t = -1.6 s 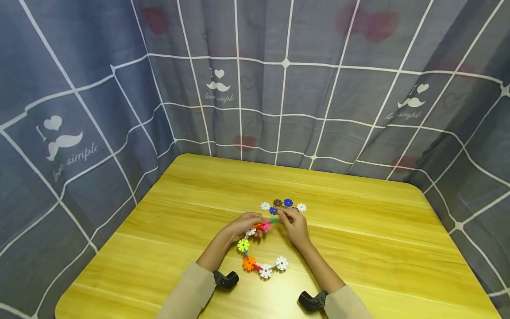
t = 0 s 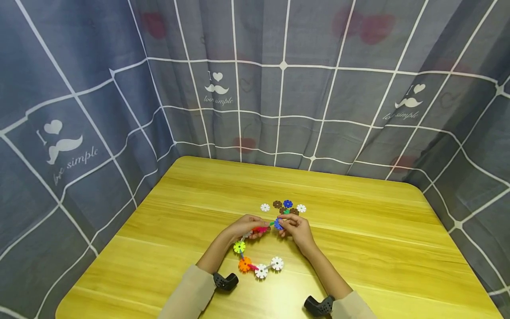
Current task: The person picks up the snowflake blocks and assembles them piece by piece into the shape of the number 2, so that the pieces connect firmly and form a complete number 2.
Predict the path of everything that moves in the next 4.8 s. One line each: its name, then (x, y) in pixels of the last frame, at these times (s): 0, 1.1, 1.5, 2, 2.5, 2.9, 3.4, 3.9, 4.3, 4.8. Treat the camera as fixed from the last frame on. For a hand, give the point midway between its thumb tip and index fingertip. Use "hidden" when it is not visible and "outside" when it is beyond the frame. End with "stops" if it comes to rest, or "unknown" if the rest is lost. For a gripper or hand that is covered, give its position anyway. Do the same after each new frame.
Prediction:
multicolored snowflake block chain: (239, 247) (239, 251) (238, 252) (236, 251) (236, 250) (234, 251) (239, 259) (238, 260) (237, 261) (234, 262)
green snowflake block: (271, 225) (270, 228) (268, 230) (265, 227) (266, 228) (266, 230) (264, 228) (263, 229) stops
blue snowflake block: (278, 224) (276, 225) (275, 227) (272, 224) (273, 225) (273, 228) (270, 224) (269, 225) (268, 227) (268, 230)
green snowflake block: (287, 212) (287, 213) (287, 215) (285, 218) (283, 221) (281, 225) (278, 219) (276, 220) (275, 222) (276, 225)
brown snowflake block: (294, 212) (294, 212) (294, 212) (294, 212) (294, 212) (294, 212) (294, 216) (295, 219) (288, 220) (284, 223)
right hand: (277, 221) (284, 215) (286, 218) (285, 223) (283, 226) (280, 228) (285, 217) (292, 220) (288, 218) (283, 221)

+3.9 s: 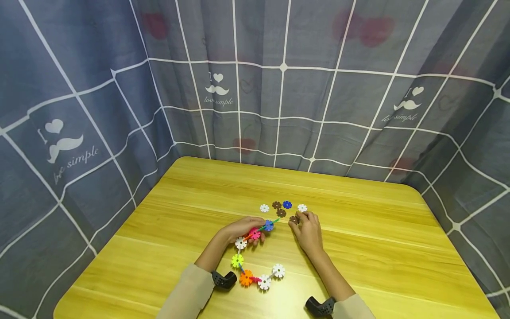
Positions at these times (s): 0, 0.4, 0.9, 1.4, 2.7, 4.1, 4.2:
multicolored snowflake block chain: (237, 261) (236, 261) (234, 263) (233, 263) (235, 266) (254, 211) (266, 204)
green snowflake block: (262, 229) (260, 230) (260, 233) (261, 235) hidden (284, 221) (292, 222)
blue snowflake block: (269, 226) (267, 228) (267, 230) (268, 234) (261, 228) (290, 225) (296, 227)
green snowflake block: (276, 221) (274, 222) (275, 226) (276, 231) (267, 222) (297, 232) (300, 235)
brown snowflake block: (294, 220) (287, 221) (283, 223) (282, 228) (273, 217) (301, 238) (303, 243)
left hand: (265, 225) (266, 229) (265, 233) (266, 236) (266, 226) (239, 206) (241, 210)
right hand: (291, 220) (287, 219) (282, 222) (280, 226) (282, 220) (300, 237) (304, 243)

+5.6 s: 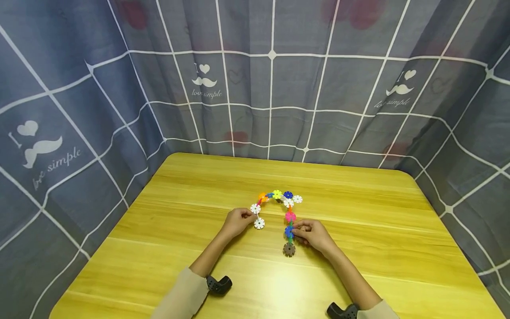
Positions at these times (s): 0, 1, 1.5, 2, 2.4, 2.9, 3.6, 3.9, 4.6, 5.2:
multicolored snowflake block chain: (277, 194) (247, 205) (231, 211) (230, 213) (230, 214) (231, 214) (221, 210) (218, 210) (222, 211) (232, 206)
green snowflake block: (290, 241) (281, 231) (276, 226) (277, 226) (278, 227) (278, 228) (267, 225) (264, 224) (267, 225) (270, 236)
brown snowflake block: (288, 250) (285, 247) (283, 229) (284, 230) (284, 231) (284, 232) (272, 230) (269, 228) (271, 230) (273, 242)
brown snowflake block: hidden hidden (294, 230) (293, 231) (292, 232) (291, 233) (279, 234) (276, 233) (284, 234) (291, 234)
left hand: (253, 219) (286, 251) (284, 233) (284, 233) (286, 234) (285, 234) (273, 233) (270, 230) (275, 231) (282, 232)
right hand: (291, 233) (281, 216) (297, 232) (292, 236) (291, 238) (290, 238) (292, 220) (297, 199) (275, 232) (283, 236)

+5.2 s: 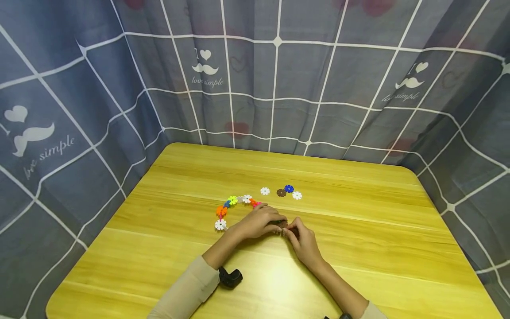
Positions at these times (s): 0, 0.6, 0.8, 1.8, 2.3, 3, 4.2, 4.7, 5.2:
multicolored snowflake block chain: (233, 200) (255, 200) (254, 198) (305, 190) (305, 189) (308, 192) (308, 197) (296, 194) (295, 195)
green snowflake block: hidden hidden (272, 226) (302, 219) (303, 217) (303, 220) (302, 226) (297, 228) (298, 227)
blue snowflake block: hidden (274, 236) (274, 234) (298, 225) (299, 222) (299, 224) (297, 230) (294, 234) (295, 234)
green snowflake block: (271, 232) (273, 244) (274, 243) (289, 233) (295, 229) (294, 230) (292, 237) (293, 243) (292, 243)
brown snowflake block: (273, 238) (274, 251) (275, 252) (293, 237) (293, 235) (292, 236) (289, 243) (291, 250) (291, 251)
brown snowflake block: (292, 230) (313, 221) (307, 223) (316, 223) (303, 232) (300, 234) (296, 241) (297, 248) (298, 247)
white snowflake block: (297, 195) (297, 195) (297, 195) (297, 195) (297, 195) (297, 195) (297, 195) (297, 195) (307, 190)
left hand: (283, 228) (280, 250) (280, 249) (294, 229) (292, 232) (288, 232) (286, 243) (288, 251) (256, 190)
right hand: (284, 232) (303, 219) (298, 221) (319, 224) (306, 234) (302, 236) (297, 245) (307, 224) (306, 188)

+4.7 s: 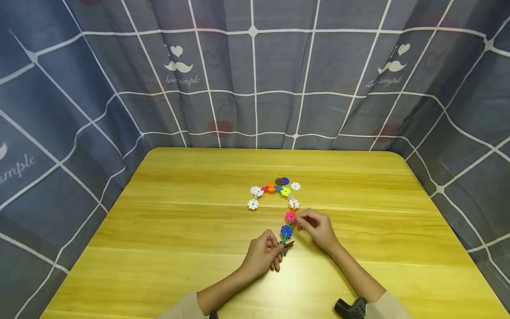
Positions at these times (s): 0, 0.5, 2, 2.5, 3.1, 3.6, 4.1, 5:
multicolored snowflake block chain: (285, 191) (285, 191) (271, 185) (284, 185) (290, 187) (291, 186) (291, 187) (293, 191)
green snowflake block: (288, 224) (290, 224) (278, 215) (277, 214) (276, 212) (278, 211) (280, 212) (281, 216)
blue snowflake block: (286, 231) (287, 231) (277, 222) (272, 219) (270, 217) (273, 215) stops
green snowflake block: (285, 240) (285, 240) (276, 231) (267, 226) (263, 221) (267, 219) hidden hidden
brown snowflake block: (283, 248) (283, 249) (276, 240) (263, 233) (254, 224) hidden hidden hidden
brown snowflake block: (290, 245) (291, 243) (283, 233) (272, 230) (265, 227) (272, 224) stops
brown snowflake block: (279, 182) (279, 182) hidden (308, 223) (311, 218) stops
blue snowflake block: (285, 181) (285, 181) hidden (315, 221) stops
white snowflake block: (254, 190) (254, 190) (297, 181) (299, 212) (303, 211) (282, 224) (281, 225) (279, 229)
white snowflake block: (296, 186) (295, 186) hidden hidden hidden (323, 231) stops
left hand: (280, 250) (244, 190) (255, 182) (262, 193) (263, 228) (266, 224) (268, 226) (268, 227)
right hand: (297, 221) (296, 183) (294, 191) (303, 214) (301, 212) (283, 224) (283, 225) (280, 230)

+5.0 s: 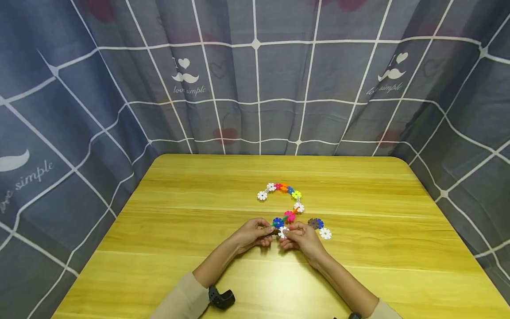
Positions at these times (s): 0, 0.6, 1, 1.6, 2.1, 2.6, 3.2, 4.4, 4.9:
multicolored snowflake block chain: (296, 195) (297, 190) (296, 191) (296, 191) (296, 190) (297, 193) (299, 195) (288, 189) (288, 188)
brown snowflake block: (312, 222) (312, 222) (312, 222) (312, 224) (312, 225) (294, 227) (291, 232) (285, 228) (286, 228)
blue snowflake block: (318, 223) (318, 223) (318, 223) (318, 223) (318, 223) (318, 223) (318, 223) (318, 220) (298, 229)
left hand: (272, 231) (267, 228) (267, 231) (267, 229) (286, 234) (285, 232) (285, 235) (283, 229) (284, 230)
right hand: (284, 233) (283, 230) (283, 232) (311, 223) (311, 227) (294, 230) (292, 234) (316, 222) (299, 222)

